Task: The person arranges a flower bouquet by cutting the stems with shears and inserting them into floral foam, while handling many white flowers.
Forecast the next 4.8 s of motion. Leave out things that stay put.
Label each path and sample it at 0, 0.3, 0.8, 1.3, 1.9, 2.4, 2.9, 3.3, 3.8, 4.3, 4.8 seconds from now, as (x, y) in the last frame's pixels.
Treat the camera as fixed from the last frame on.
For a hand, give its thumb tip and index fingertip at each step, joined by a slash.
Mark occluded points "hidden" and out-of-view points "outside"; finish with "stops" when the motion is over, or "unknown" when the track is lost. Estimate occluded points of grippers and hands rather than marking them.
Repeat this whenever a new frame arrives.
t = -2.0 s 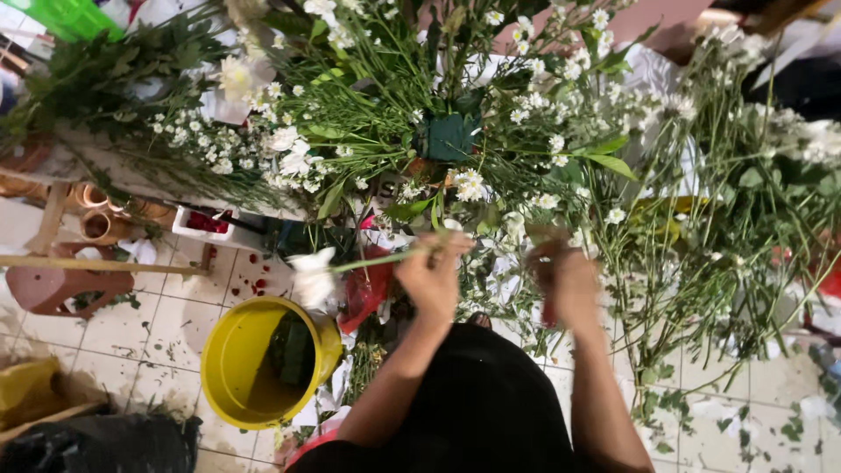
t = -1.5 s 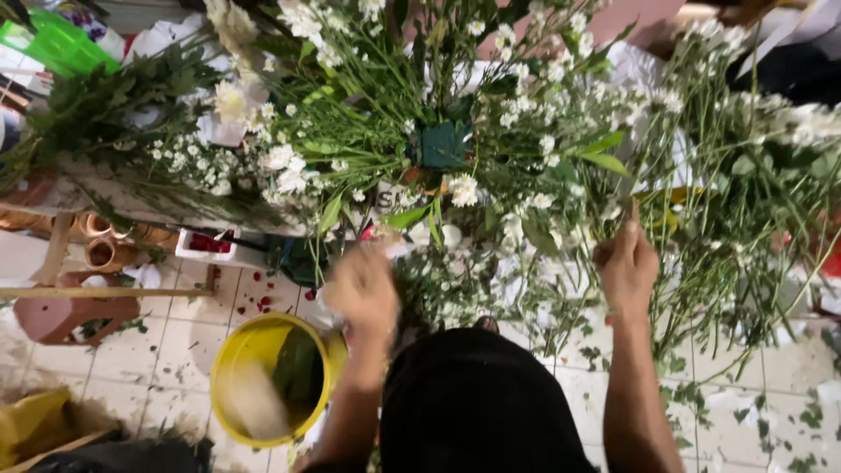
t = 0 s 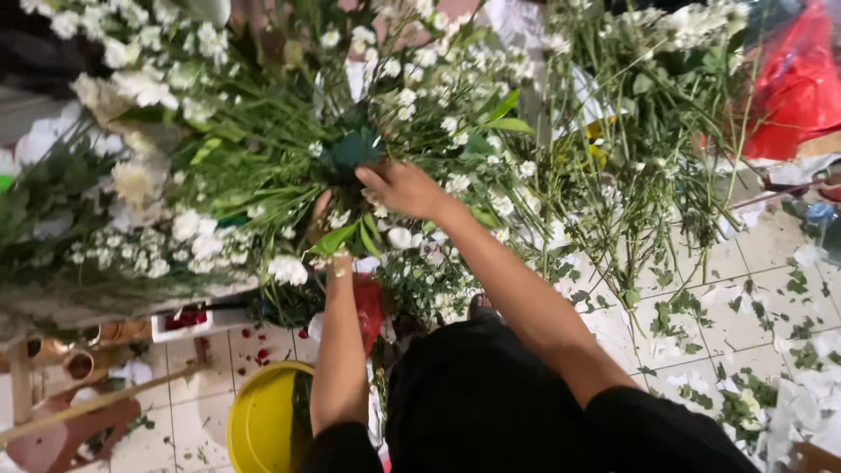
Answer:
red-handled cutting tool: hidden (553, 215) (551, 207) (529, 203) hidden hidden hidden hidden hidden hidden hidden
white chrysanthemum stem: (288, 271) (289, 278) (291, 275) (218, 271) (243, 262) (247, 263) (266, 277) (280, 284) (293, 282) (285, 282) (299, 264)
left hand: (335, 209)/(331, 191) (343, 254)/(322, 248) (341, 240)/(325, 236) (307, 230)/(305, 226) (340, 211)/(333, 196) (356, 222)/(338, 192) (363, 220)/(335, 198) (334, 268)/(343, 210) (339, 266)/(345, 213) (338, 263)/(345, 213) (340, 232)/(339, 214)
right hand: (360, 178)/(366, 187) (509, 162)/(498, 160) (515, 160)/(520, 154) (520, 129)/(514, 122) (354, 167)/(358, 157) (365, 169)/(370, 162) (368, 175)/(373, 169) (366, 177)/(370, 174) stops

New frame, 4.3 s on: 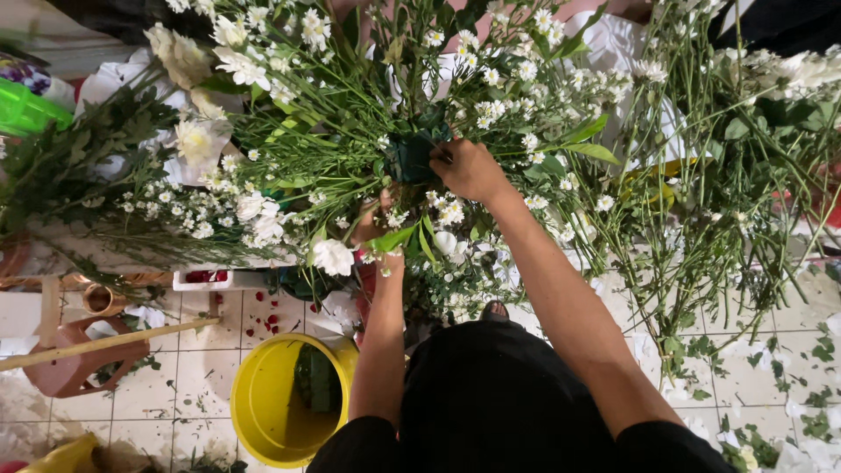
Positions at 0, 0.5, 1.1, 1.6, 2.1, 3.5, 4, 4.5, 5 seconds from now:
red-handled cutting tool: hidden hidden hidden hidden hidden (599, 257) (611, 280) (614, 284) (637, 280)
white chrysanthemum stem: (332, 256) (351, 241) (353, 234) (372, 233) stops
white chrysanthemum stem: hidden hidden hidden hidden (696, 55) (517, 385) (446, 202) (452, 224) (425, 215)
left hand: (375, 243)/(389, 194) (383, 213)/(385, 193) (413, 246)/(404, 223) (417, 289)/(417, 284) (527, 299)/(529, 295) (591, 287)/(588, 272) (454, 177)/(446, 168) (449, 172)/(443, 174) (441, 191)/(447, 182)
right hand: (431, 167)/(430, 164) (429, 168)/(430, 163) (438, 159)/(442, 154) (630, 167)/(621, 153) (681, 173)/(682, 163) (621, 249)/(597, 226) (628, 231)/(591, 239) (620, 245)/(591, 237) (647, 232)/(618, 226)

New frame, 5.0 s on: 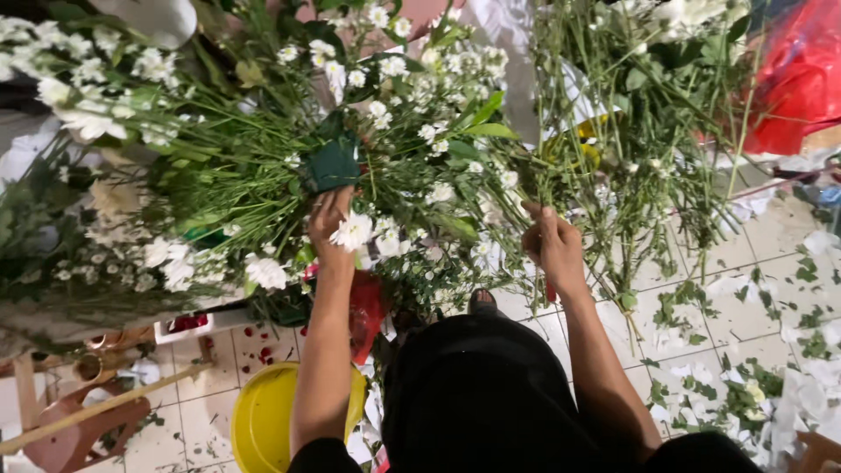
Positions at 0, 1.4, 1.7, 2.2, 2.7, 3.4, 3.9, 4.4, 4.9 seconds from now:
red-handled cutting tool: (549, 256) hidden (555, 189) (515, 237) (474, 276) (479, 292) (535, 277) (545, 323) (544, 322)
white chrysanthemum stem: hidden hidden (532, 74) (432, 174) (363, 410) (332, 339) (108, 397) (429, 182) (418, 143)
left hand: (361, 205)/(365, 195) (372, 312)/(361, 283) (382, 312)/(376, 287) (480, 287)/(477, 282) (449, 278)/(446, 272) (438, 294)/(425, 310) (335, 230)/(331, 229) (357, 169)/(361, 175) (356, 158)/(357, 164)
right hand: (547, 209)/(525, 206) (484, 156)/(488, 149) (532, 156)/(522, 134) (466, 240)/(474, 229) (490, 265)/(452, 264) (453, 287)/(450, 275) (503, 271)/(497, 277) (521, 287)/(515, 285) (523, 292)/(518, 293)

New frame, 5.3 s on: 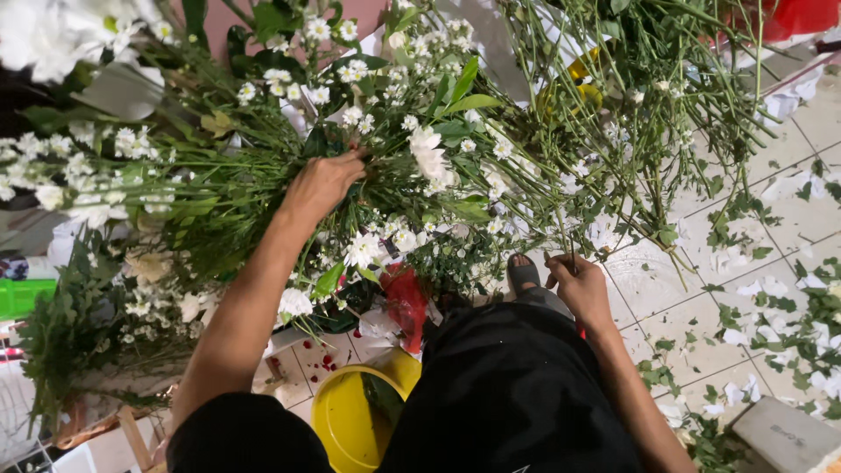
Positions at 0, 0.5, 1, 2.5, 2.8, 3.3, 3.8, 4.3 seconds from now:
red-handled cutting tool: (577, 289) (584, 287) (599, 233) (599, 187) (671, 200) (628, 235) (648, 273) (622, 218)
white chrysanthemum stem: (428, 154) (429, 141) (430, 176) (432, 149) stops
white chrysanthemum stem with two blooms: hidden hidden hidden outside (493, 1) outside outside (448, 30)
left hand: (361, 175)/(357, 182) (356, 175)/(364, 164) (347, 180)/(364, 175) (592, 152)/(588, 144) (585, 154)/(573, 137) (627, 161)/(628, 145) (532, 159)/(522, 148) (577, 186)/(582, 175)
right hand: (551, 265)/(545, 266) (558, 254)/(552, 255) (570, 190)/(562, 192) (578, 167)/(572, 165) (641, 192)/(641, 197) (634, 159)/(591, 185) (616, 243)/(628, 248) (596, 228)/(589, 206)

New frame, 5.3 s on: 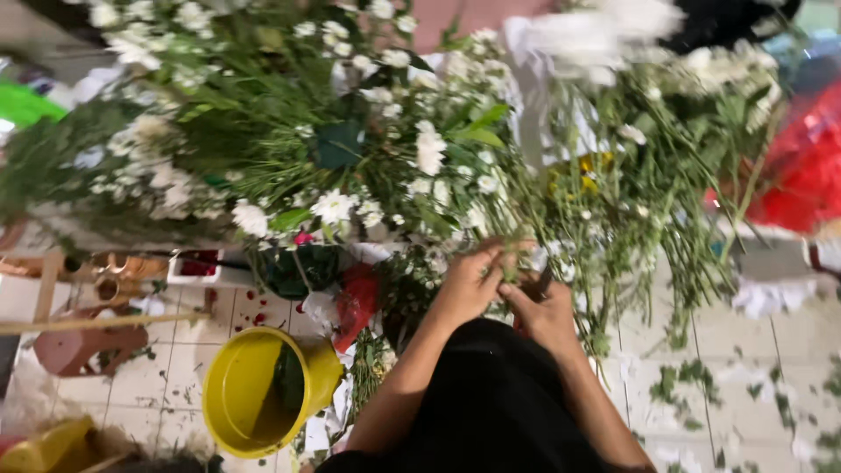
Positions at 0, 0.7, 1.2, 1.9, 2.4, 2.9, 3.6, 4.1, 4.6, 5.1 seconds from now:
red-handled cutting tool: (535, 296) (513, 303) (523, 262) (563, 326) (546, 335) (557, 346) (543, 346) (535, 333) (510, 302) (452, 243)
white chrysanthemum stem with two blooms: (585, 66) (333, 52) (202, 155) (340, 41) outside (430, 20) (417, 12) (407, 28) (449, 55) (435, 33)
left hand: (513, 261)/(519, 250) (363, 108)/(366, 111) (499, 185)/(485, 186) (386, 180)/(383, 205) (360, 106)/(356, 100) (364, 104)/(359, 103) (365, 118)/(363, 115) (366, 125)/(361, 122) (366, 124)/(363, 120) (362, 126)/(362, 127)
right hand: (495, 282)/(501, 294) (489, 276)/(486, 251) (558, 215)/(508, 204) (549, 287)/(558, 305) (531, 305)/(527, 332) (549, 320)/(538, 324) (533, 318)/(527, 327) (514, 288)/(505, 291) (484, 260)/(473, 266) (420, 218)/(421, 225)

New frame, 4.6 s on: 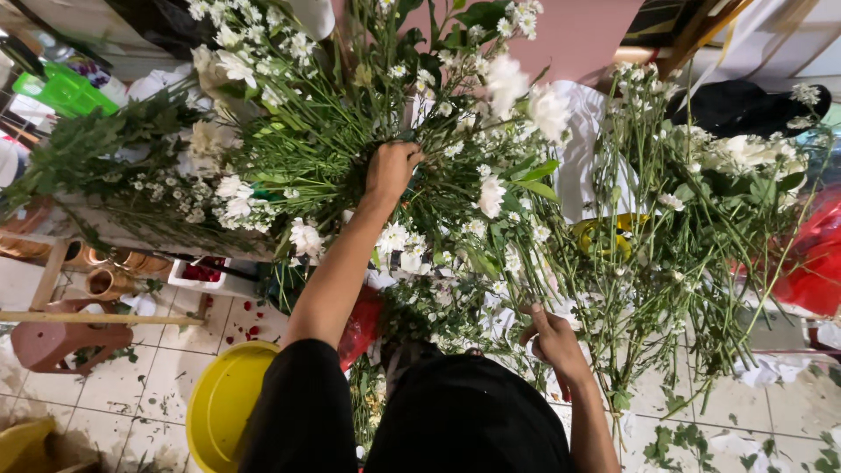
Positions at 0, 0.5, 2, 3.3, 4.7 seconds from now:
red-handled cutting tool: (555, 352) (511, 288) (434, 205) (481, 329) (604, 327)
white chrysanthemum stem with two blooms: (515, 105) (505, 84) (517, 75) (503, 88) (503, 88)
left hand: (422, 158)/(418, 153) (418, 159)/(417, 160) (416, 151)/(419, 151) (339, 158)/(340, 150) (684, 188)/(644, 175)
right hand: (533, 307)/(516, 310) (483, 260)/(478, 265) (433, 141)/(438, 150) (461, 277)/(457, 279) (604, 311)/(610, 308)

